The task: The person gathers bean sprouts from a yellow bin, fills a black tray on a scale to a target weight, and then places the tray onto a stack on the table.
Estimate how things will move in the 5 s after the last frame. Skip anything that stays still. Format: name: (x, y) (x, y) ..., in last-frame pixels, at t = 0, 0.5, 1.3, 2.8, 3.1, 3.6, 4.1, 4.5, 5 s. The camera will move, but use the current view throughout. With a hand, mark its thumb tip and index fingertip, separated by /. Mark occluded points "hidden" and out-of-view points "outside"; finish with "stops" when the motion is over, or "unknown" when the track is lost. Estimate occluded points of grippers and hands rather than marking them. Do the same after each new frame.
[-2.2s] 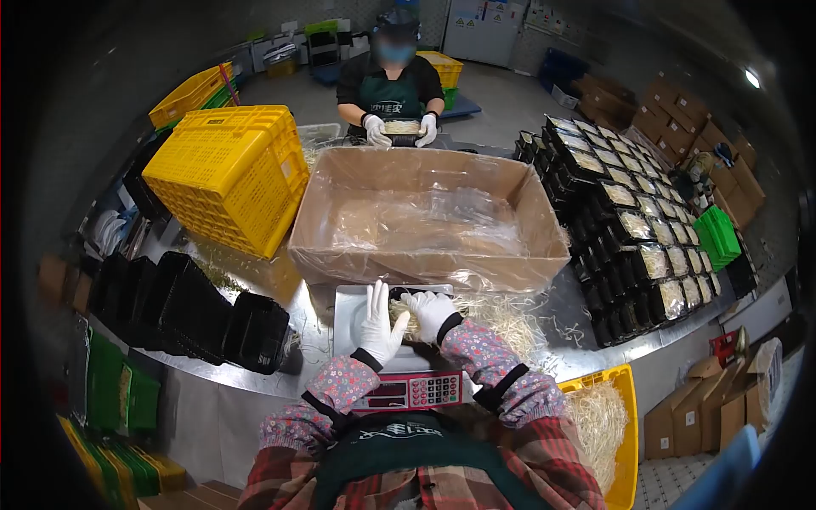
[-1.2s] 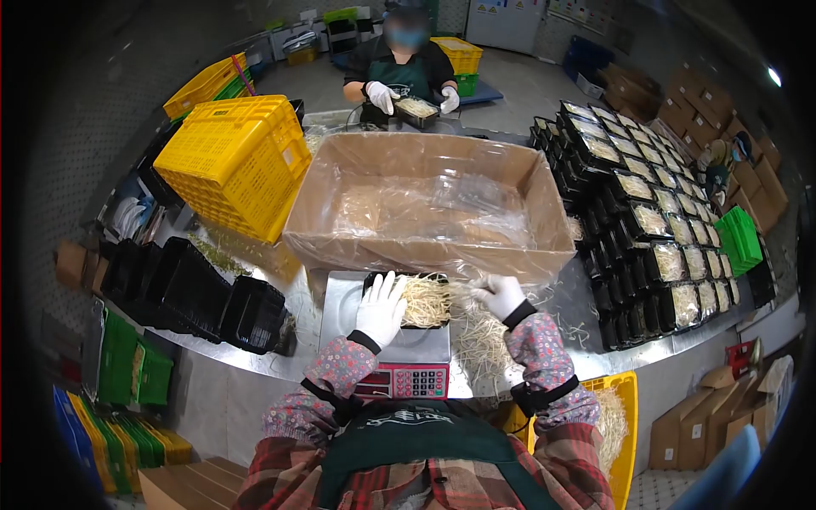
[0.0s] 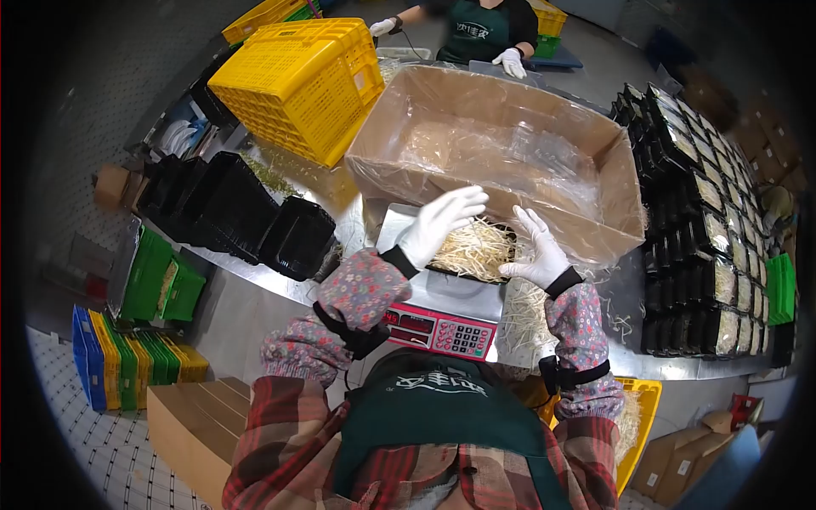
clear plastic lid: hidden hidden hidden hidden hidden hidden (542, 198) (560, 198) (574, 160)
left hand: (463, 208)/(478, 193) (484, 282)/(485, 228) (460, 269)/(454, 202) (478, 265)/(484, 233) (477, 269)/(485, 232) (486, 275)/(490, 224) (413, 267)/(398, 237) (425, 267)/(407, 236) (460, 265)/(454, 229)
right hand: (503, 274)/(518, 208) (507, 281)/(513, 239) (549, 228)/(549, 226) (464, 242)/(490, 224) (471, 244)/(492, 220) (502, 225)/(512, 188) (552, 208)/(553, 192) (572, 198)/(576, 196) (605, 182)/(607, 177)

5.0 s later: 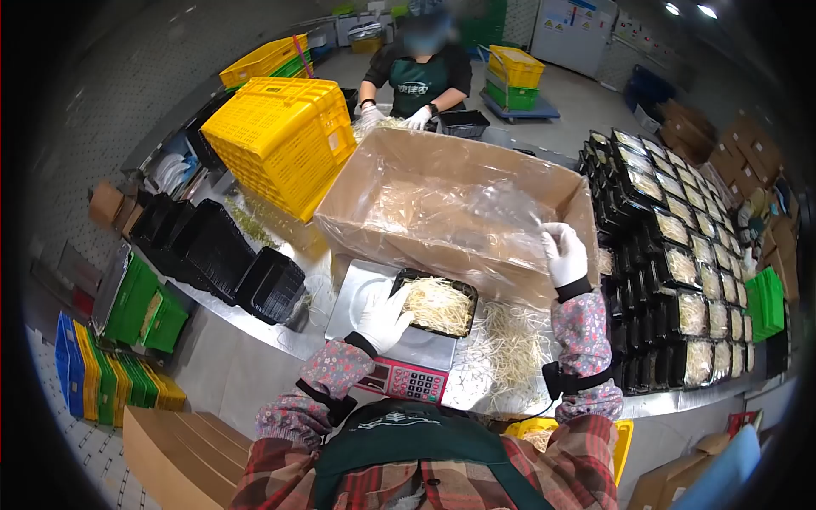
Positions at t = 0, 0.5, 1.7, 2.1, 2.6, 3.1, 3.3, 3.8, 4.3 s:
black plastic tray of bean sprouts: (433, 303) (433, 303) (428, 308) (418, 308) (396, 303) (402, 309) (419, 326) (624, 245) (604, 247)
clear plastic lid: (511, 217) (422, 281) (428, 307) (418, 306) (396, 300) (402, 308) (421, 326) (626, 243) (606, 245)
left hand: (409, 316)/(403, 284) (374, 256)/(385, 242) (398, 282)/(397, 277) (382, 317)/(381, 317) (385, 316)/(409, 341) (385, 321)/(401, 343) (392, 324)/(396, 345) (418, 316)/(425, 329) (401, 318)/(408, 329)
right hand: (542, 235)/(545, 230) (456, 317)/(447, 296) (460, 287)/(465, 293) (453, 327)/(461, 325) (376, 276)/(389, 254) (385, 280)/(396, 277) (430, 305)/(428, 305) (633, 259)/(629, 262) (607, 253)/(610, 264)

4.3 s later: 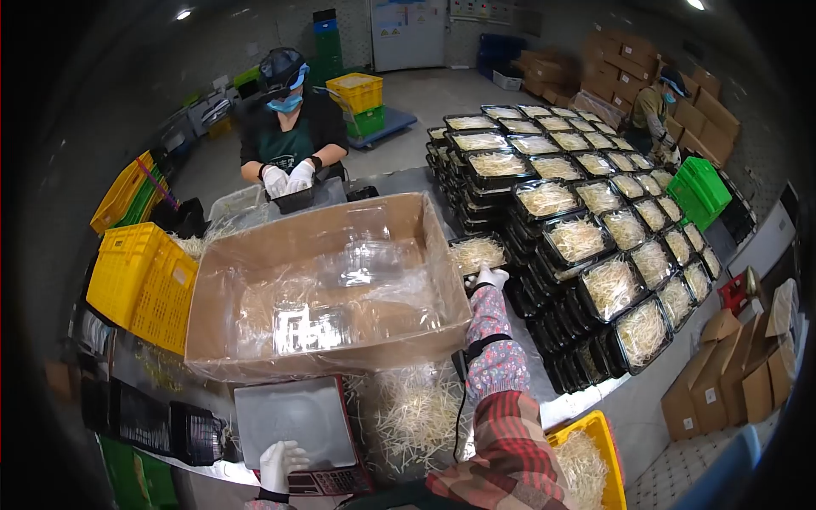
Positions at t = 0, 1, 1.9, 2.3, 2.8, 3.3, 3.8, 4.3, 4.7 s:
black plastic tray: (195, 435) (194, 434) (421, 393) (415, 388) stops
left hand: (278, 441)/(292, 446) (170, 431)/(172, 435) (433, 444)/(449, 421) (508, 505)/(516, 478) (556, 496)/(582, 456) (559, 473)/(594, 443) (561, 468)/(597, 447) (592, 482)/(612, 466) outside/(599, 508)
right hand: (482, 262)/(492, 270) (455, 406)/(455, 404) outside outside (564, 492)/(603, 461) (579, 493)/(609, 466) (574, 495)/(606, 467) (597, 497)/(619, 477) outside

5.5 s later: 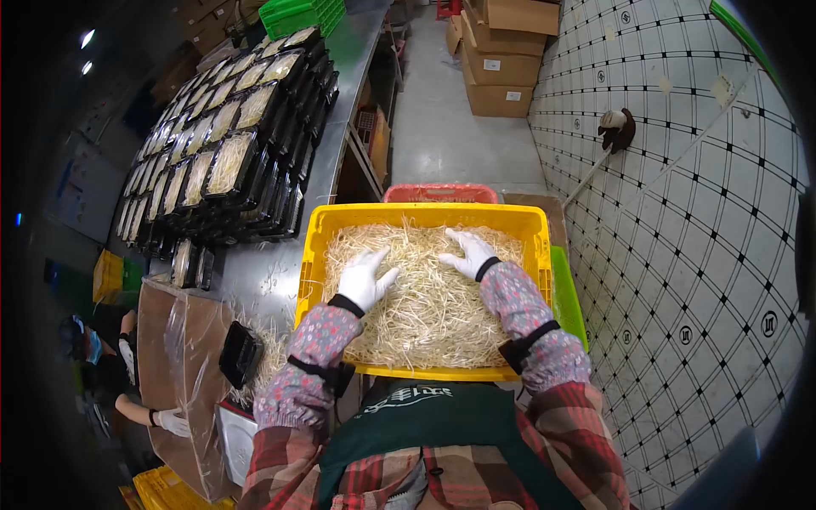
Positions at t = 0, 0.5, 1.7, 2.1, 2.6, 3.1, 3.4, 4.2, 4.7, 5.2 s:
bunch of pale bean sprouts: hidden hidden hidden hidden hidden hidden (424, 300) (433, 308) (401, 300) (414, 301)
left hand: (396, 273)/(384, 248) (407, 324)/(409, 303) (392, 323)/(393, 314) (386, 323)/(387, 312) (385, 294)/(378, 268) (401, 322)/(401, 299) (420, 320)/(409, 279) (404, 333)/(401, 313) (403, 317)/(409, 260) (394, 314)/(389, 289)
right hand: (442, 259)/(449, 235) (431, 302)/(431, 286) (430, 297)/(437, 289) (431, 288)/(439, 286) (474, 208)/(488, 186) (450, 305)/(445, 288) (429, 292)/(445, 255) (466, 309)/(458, 282) (408, 323)/(403, 280) (438, 307)/(444, 292)

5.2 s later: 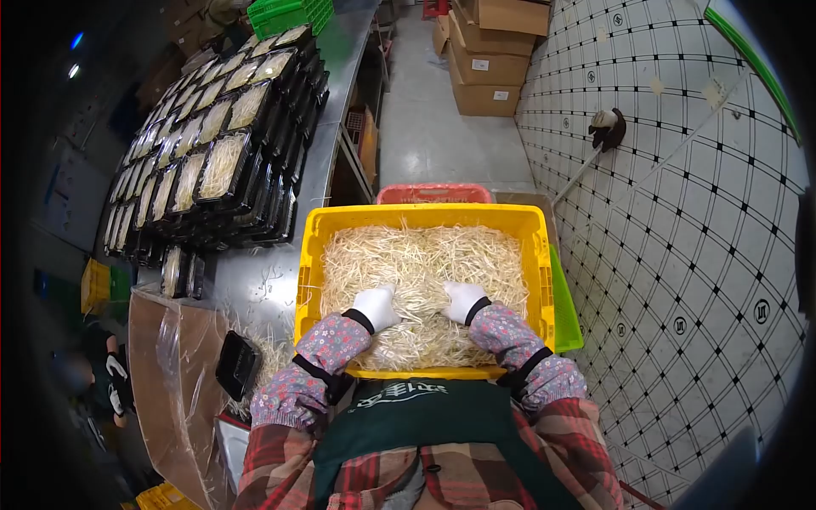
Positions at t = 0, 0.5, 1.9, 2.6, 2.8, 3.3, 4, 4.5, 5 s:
black plastic tray: (236, 366) (236, 366) (238, 362) (244, 371) (245, 372) (200, 384) (241, 467) (238, 474) (239, 468)
bunch of pale bean sprouts: (418, 303) (410, 287) (405, 290) (402, 276) (407, 277) (327, 285) (244, 467) (239, 464) (243, 459)
left hand: (399, 317)/(392, 292) (396, 329)/(394, 283) (222, 382)/(219, 399) (226, 399)/(229, 400) (226, 403)/(225, 401) (209, 395)/(175, 396) (241, 484)/(226, 482) (237, 482)/(219, 480) (239, 478)/(226, 473)
right hand: (442, 309)/(446, 293) (425, 300)/(429, 259) (415, 323)/(410, 260) (419, 311)/(416, 256) (425, 311)/(426, 261) (342, 312)/(319, 263) (243, 472)/(227, 472) (251, 482)/(225, 474) (240, 450)/(233, 448)

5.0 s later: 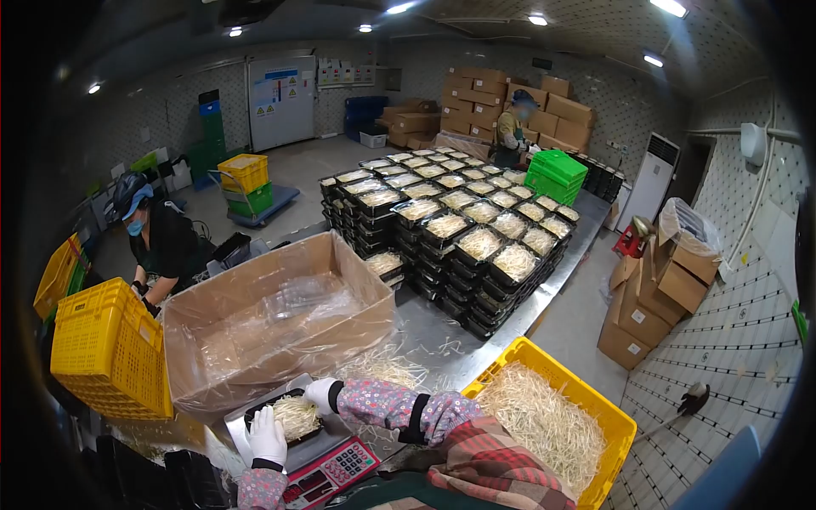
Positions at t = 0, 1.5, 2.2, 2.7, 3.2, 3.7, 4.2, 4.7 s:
left hand: (279, 426)/(269, 409) (223, 433)/(213, 419) (296, 429)/(268, 404) (282, 441)/(246, 406) (270, 449)/(239, 416) (292, 430)/(273, 403) (281, 420)/(276, 399) (211, 442)/(196, 425)
right hand: (320, 415)/(311, 407) (294, 409)/(280, 395) (315, 395)/(317, 392) (320, 397)/(302, 378) (328, 386)/(329, 377) (320, 399)/(322, 396) (347, 391)/(349, 380) (353, 383)/(352, 369)

